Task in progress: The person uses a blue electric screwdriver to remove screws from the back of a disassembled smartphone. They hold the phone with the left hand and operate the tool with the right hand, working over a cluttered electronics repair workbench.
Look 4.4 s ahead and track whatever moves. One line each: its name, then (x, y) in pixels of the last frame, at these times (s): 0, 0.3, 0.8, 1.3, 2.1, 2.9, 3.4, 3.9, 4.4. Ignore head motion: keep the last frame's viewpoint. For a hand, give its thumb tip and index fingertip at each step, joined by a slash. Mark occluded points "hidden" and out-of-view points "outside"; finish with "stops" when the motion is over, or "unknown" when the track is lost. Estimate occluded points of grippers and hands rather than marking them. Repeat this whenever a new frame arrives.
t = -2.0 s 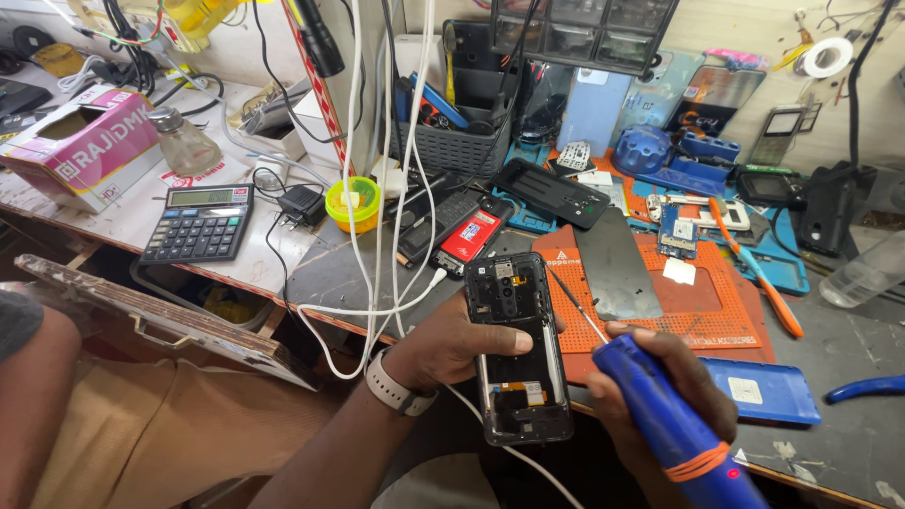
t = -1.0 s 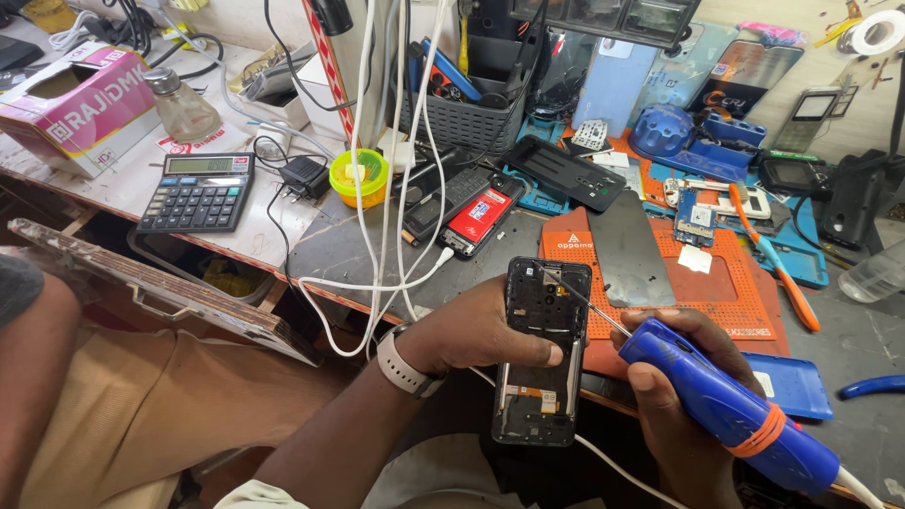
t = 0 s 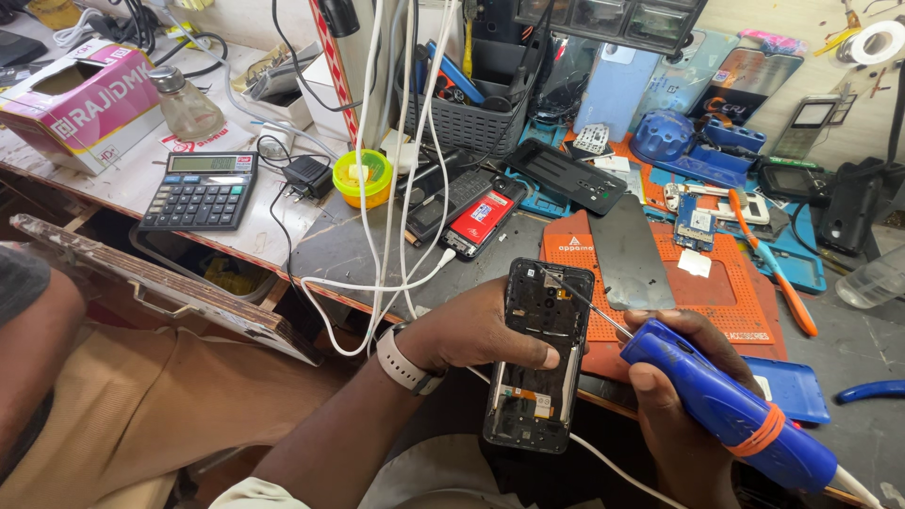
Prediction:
black disassembled smartphone frame: (539, 356) (539, 360) (539, 359) (541, 365) (541, 322) (527, 358) (525, 358) (520, 358) (513, 361)
blue electric screwdriver with orange band: (718, 403) (720, 405) (708, 413) (703, 421) (741, 405) (699, 422) (693, 420) (677, 425) (636, 437)
left hand: (551, 362)/(574, 321) (552, 366)/(578, 327) (550, 369)/(578, 327) (553, 375)/(573, 347) (534, 297)/(564, 272) (539, 344)/(568, 334) (538, 345)/(568, 340) (532, 341)/(581, 302) (524, 337)/(566, 312)
right hand: (640, 366)/(664, 319) (636, 373)/(664, 320) (615, 388)/(648, 328) (621, 385)/(659, 335) (669, 371)/(702, 320) (629, 385)/(668, 337) (621, 385)/(662, 335) (604, 390)/(648, 340) (573, 393)/(614, 350)

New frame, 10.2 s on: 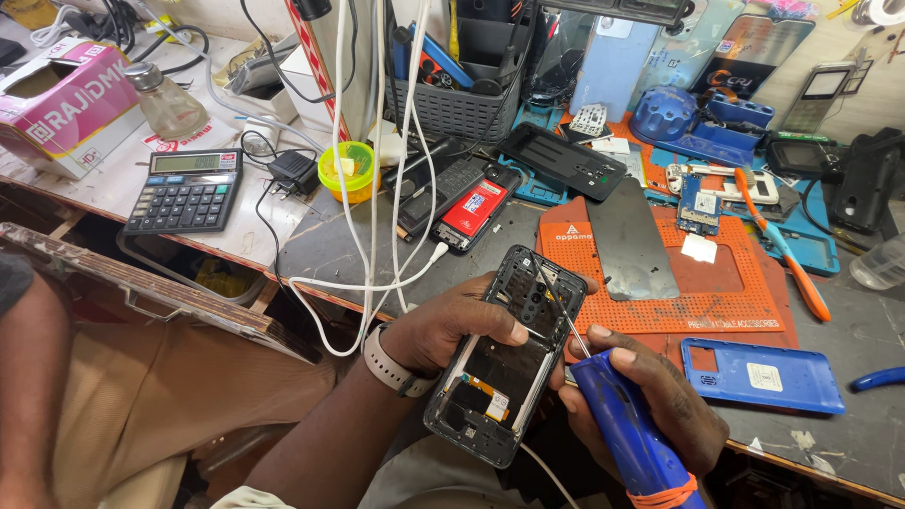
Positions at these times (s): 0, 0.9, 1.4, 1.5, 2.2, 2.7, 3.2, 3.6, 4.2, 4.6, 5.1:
black disassembled smartphone frame: (506, 356) (505, 363) (504, 357) (505, 353) (503, 355) (507, 362) (508, 334) (499, 316) (495, 302) (495, 302) (496, 284)
blue electric screwdriver with orange band: (629, 434) (637, 436) (663, 436) (661, 436) (651, 432) (635, 436) (664, 432) (642, 417) (653, 427) (648, 432) (685, 441)
left hand: (511, 330)/(560, 305) (511, 342)/(567, 314) (512, 331)/(578, 293) (510, 325)/(576, 289) (517, 327)/(566, 322) (517, 334)/(562, 320) (507, 299)/(560, 263) (492, 289)/(557, 263) (485, 278)/(543, 236) (491, 279)/(550, 243) (494, 262)/(522, 220)
right hand: (575, 388)/(624, 346) (573, 393)/(625, 348) (597, 397)/(664, 352) (592, 401)/(653, 353) (586, 395)/(631, 344) (568, 399)/(620, 350) (597, 388)/(672, 351) (581, 364)/(639, 330) (588, 368)/(652, 338) (583, 375)/(648, 342) (619, 398)/(680, 359)

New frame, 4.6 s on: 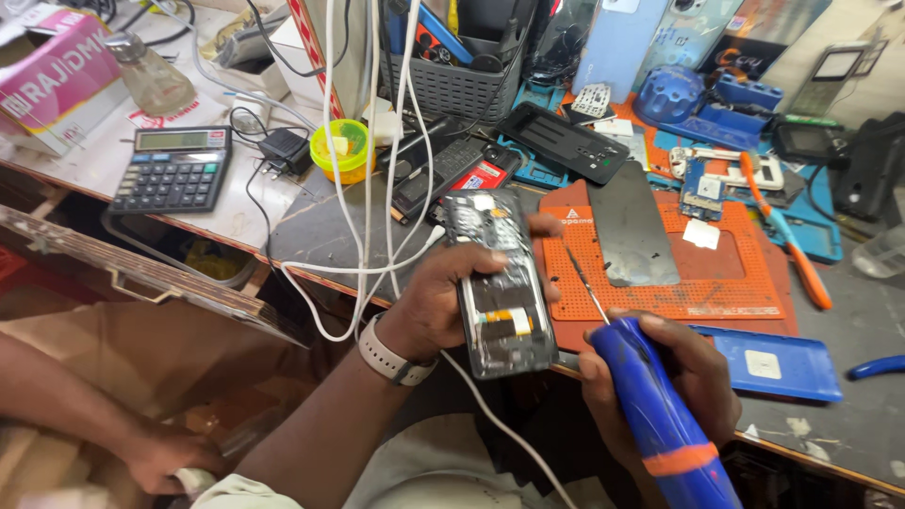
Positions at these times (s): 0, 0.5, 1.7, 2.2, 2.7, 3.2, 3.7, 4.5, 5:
black disassembled smartphone frame: (501, 283) (501, 264) (510, 277) (491, 264) (475, 257) (476, 257) (485, 261) (493, 263) (508, 277)
blue electric screwdriver with orange band: (656, 413) (695, 422) (672, 406) (704, 423) (741, 437) (732, 437) (688, 431) (666, 427) (647, 427)
left hand: (496, 258)/(557, 222) (500, 241)/(528, 198) (533, 263)/(556, 228) (486, 220)/(520, 197) (440, 197)/(496, 188) (434, 196)/(494, 188) (455, 208)/(509, 191) (467, 211)/(517, 197) (492, 225)/(536, 211)
right hand: (591, 356)/(658, 322) (627, 379)/(690, 339) (598, 353)/(656, 316) (626, 365)/(687, 336) (678, 407)/(699, 362) (657, 394)/(690, 362) (615, 389)/(681, 346) (590, 384)/(657, 345) (577, 378)/(647, 342)

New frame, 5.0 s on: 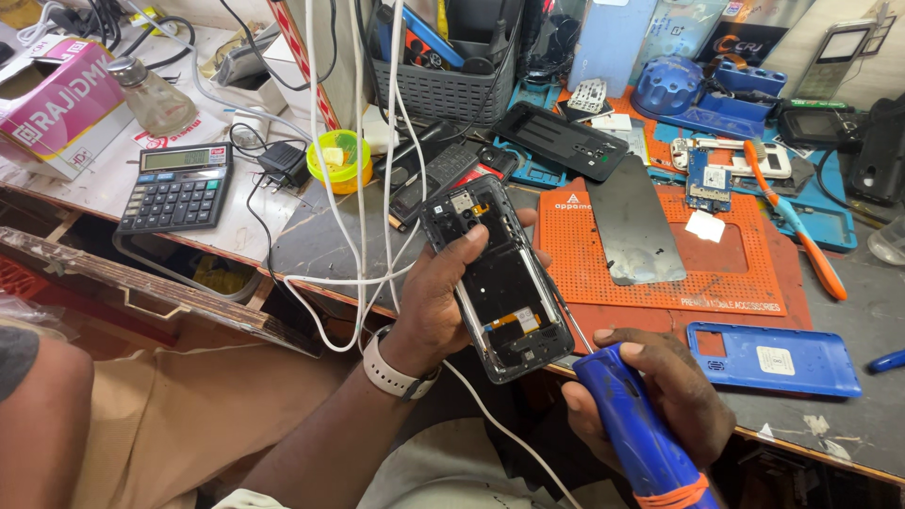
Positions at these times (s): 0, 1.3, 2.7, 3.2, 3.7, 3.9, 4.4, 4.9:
black disassembled smartphone frame: (498, 280) (511, 301) (512, 305) (509, 307) (513, 319) (503, 329) (509, 336) (509, 340)
blue electric screwdriver with orange band: (639, 430) (612, 428) (610, 428) (623, 428) (637, 424) (676, 421) (716, 412) (756, 405)
left hand: (478, 229)/(524, 213) (507, 250)/(551, 240) (512, 253)/(553, 243) (502, 250)/(555, 250) (515, 263)/(556, 253) (508, 270)/(552, 259) (519, 285)/(563, 269) (521, 291)/(566, 274)
right hand: (569, 381)/(637, 343) (551, 369)/(619, 348) (548, 365)/(618, 347) (559, 373)/(637, 342) (575, 371)/(650, 337) (601, 378)/(679, 335) (637, 373)/(689, 333) (677, 367)/(707, 330)

